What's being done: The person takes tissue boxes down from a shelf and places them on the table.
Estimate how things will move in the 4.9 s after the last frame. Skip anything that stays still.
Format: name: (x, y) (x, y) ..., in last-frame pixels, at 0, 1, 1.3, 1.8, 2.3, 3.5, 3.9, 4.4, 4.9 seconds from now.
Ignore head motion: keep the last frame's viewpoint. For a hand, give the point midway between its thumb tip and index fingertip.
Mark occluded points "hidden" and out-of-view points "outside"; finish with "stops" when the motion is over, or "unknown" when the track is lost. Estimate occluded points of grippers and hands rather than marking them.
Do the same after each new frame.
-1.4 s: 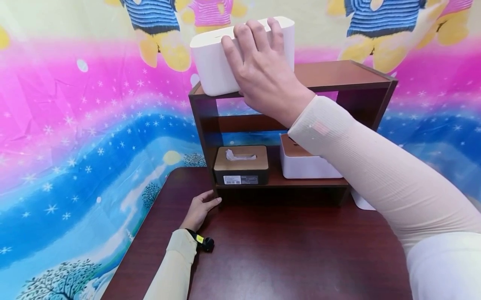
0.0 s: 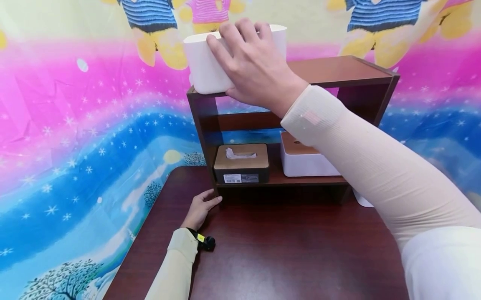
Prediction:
all-white rounded tissue box: (236, 58) (240, 51) (245, 49) (252, 49) (261, 48) (284, 46) (295, 43) (313, 41) (333, 37)
right hand: (220, 60) (225, 51) (230, 51) (238, 49) (248, 51) (275, 52) (285, 51) (303, 47) (321, 41)

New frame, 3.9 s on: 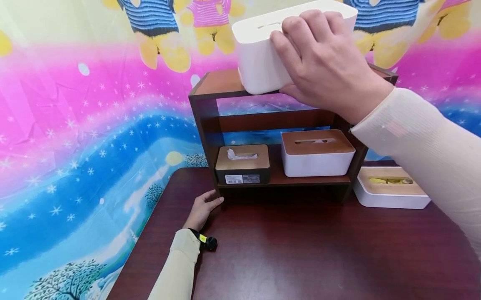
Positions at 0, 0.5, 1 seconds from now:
all-white rounded tissue box: (293, 46) (310, 44) (329, 40)
right hand: (283, 54) (301, 50) (318, 44)

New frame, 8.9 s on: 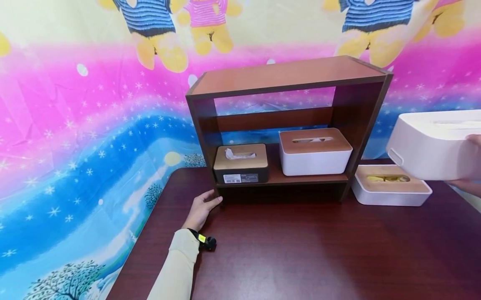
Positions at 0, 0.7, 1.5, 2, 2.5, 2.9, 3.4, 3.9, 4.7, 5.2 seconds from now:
all-white rounded tissue box: hidden (443, 157) (439, 171) (437, 178) (432, 190) (432, 196) (431, 202) (430, 209) (428, 217) (427, 223)

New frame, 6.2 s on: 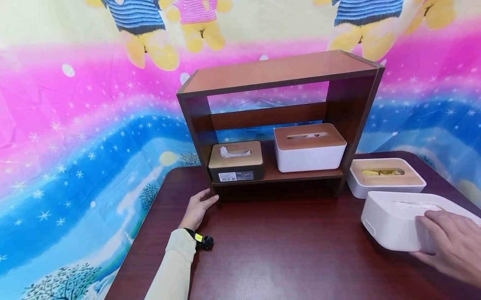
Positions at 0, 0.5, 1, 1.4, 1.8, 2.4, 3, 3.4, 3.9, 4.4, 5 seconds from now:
all-white rounded tissue box: (420, 220) (420, 223) (420, 225) (420, 225) (420, 226) (418, 226) (419, 226) (419, 226) (419, 228) (415, 229) (415, 229)
right hand: (421, 236) (417, 239) (418, 244) (417, 247) (415, 247) (417, 252) (414, 253) (413, 252) (412, 251) (410, 245) (412, 235)

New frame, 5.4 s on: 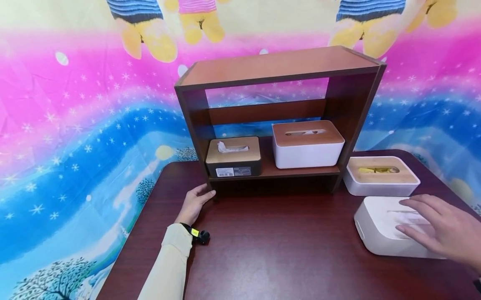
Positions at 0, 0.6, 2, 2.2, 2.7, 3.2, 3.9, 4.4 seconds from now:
right hand: (404, 220) (399, 198) (382, 149) (379, 141) (373, 127) (373, 123) (366, 122) (362, 126)

